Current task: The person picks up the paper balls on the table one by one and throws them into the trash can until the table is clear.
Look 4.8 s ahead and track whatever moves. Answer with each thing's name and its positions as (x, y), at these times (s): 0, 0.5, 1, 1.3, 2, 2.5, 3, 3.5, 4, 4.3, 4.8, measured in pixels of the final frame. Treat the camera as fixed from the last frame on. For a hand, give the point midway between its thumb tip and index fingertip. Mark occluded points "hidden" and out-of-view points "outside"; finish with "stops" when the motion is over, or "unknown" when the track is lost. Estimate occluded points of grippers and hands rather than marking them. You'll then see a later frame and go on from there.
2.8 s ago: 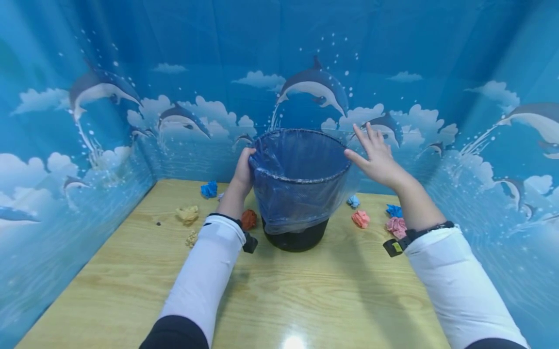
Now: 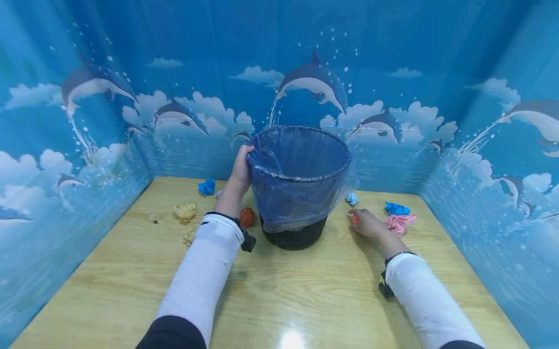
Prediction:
coral red paper ball: (355, 220) (353, 221) (353, 221) (354, 221) (361, 208) (373, 188) (378, 155) (369, 124) (341, 124) (328, 127) (319, 134)
right hand: (349, 219) (348, 222) (349, 223) (349, 222) (356, 210) (366, 187) (371, 152) (358, 120) (329, 123) (316, 127) (307, 135)

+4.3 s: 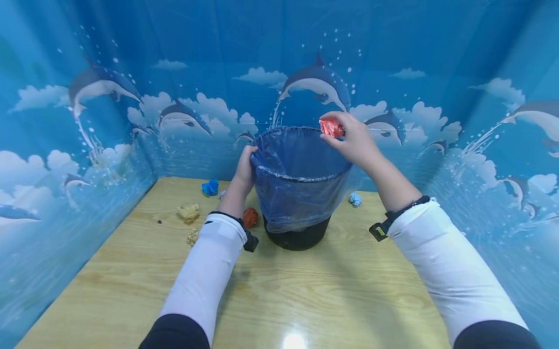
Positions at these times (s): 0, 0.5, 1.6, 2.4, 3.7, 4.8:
coral red paper ball: (332, 128) (323, 134) (295, 205) stops
right hand: (320, 128) (311, 135) (325, 134) (381, 139) (392, 219) (387, 231)

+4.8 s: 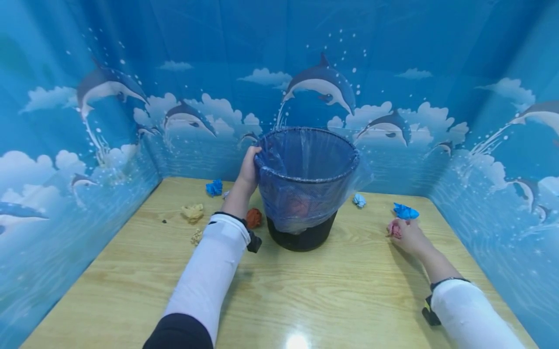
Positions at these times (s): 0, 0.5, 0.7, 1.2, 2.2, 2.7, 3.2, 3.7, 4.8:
pink paper ball: (395, 229) (390, 228) (389, 230) (390, 233) (395, 229) (402, 203) (402, 174) (396, 140) (327, 139)
right hand: (392, 233) (389, 233) (388, 230) (387, 233) (390, 228) (393, 202) (393, 171) (386, 137) (318, 136)

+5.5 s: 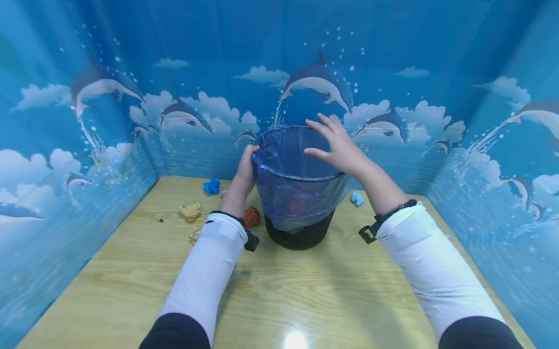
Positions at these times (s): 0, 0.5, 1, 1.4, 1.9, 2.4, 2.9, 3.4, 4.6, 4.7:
bright blue paper ball: (400, 212) (400, 212) (400, 212) (400, 212) (400, 212) (400, 212) (400, 212) (400, 212) (388, 212) (388, 213)
right hand: (305, 137) (320, 134) (345, 132) (366, 134) (382, 143) (387, 167) (391, 187) (392, 200) (387, 213) (386, 214)

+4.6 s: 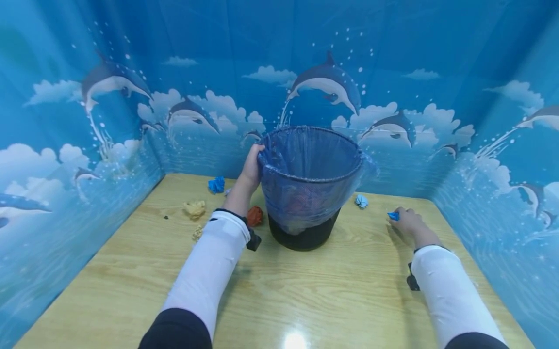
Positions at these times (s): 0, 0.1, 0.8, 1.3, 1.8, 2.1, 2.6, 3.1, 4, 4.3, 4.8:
bright blue paper ball: (394, 215) (394, 216) (394, 220) (399, 214) (408, 198) (409, 182) (407, 149) (390, 125) (347, 133) (338, 135) (324, 151)
right hand: (392, 216) (392, 217) (392, 220) (396, 216) (403, 197) (403, 180) (398, 147) (381, 122) (334, 131) (327, 135) (319, 140)

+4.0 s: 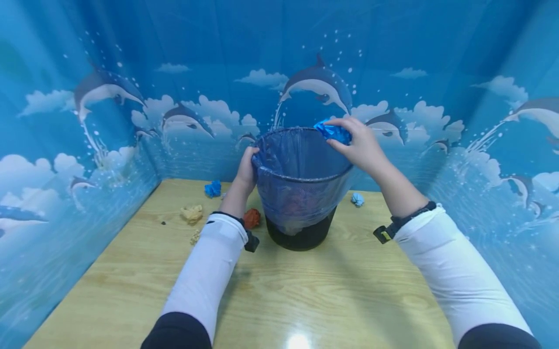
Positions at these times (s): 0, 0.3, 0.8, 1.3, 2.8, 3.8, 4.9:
bright blue paper ball: (334, 133) (326, 135) (313, 151) hidden hidden hidden hidden
right hand: (326, 132) (319, 135) (312, 140) (318, 136) (375, 137) (349, 194) (350, 203)

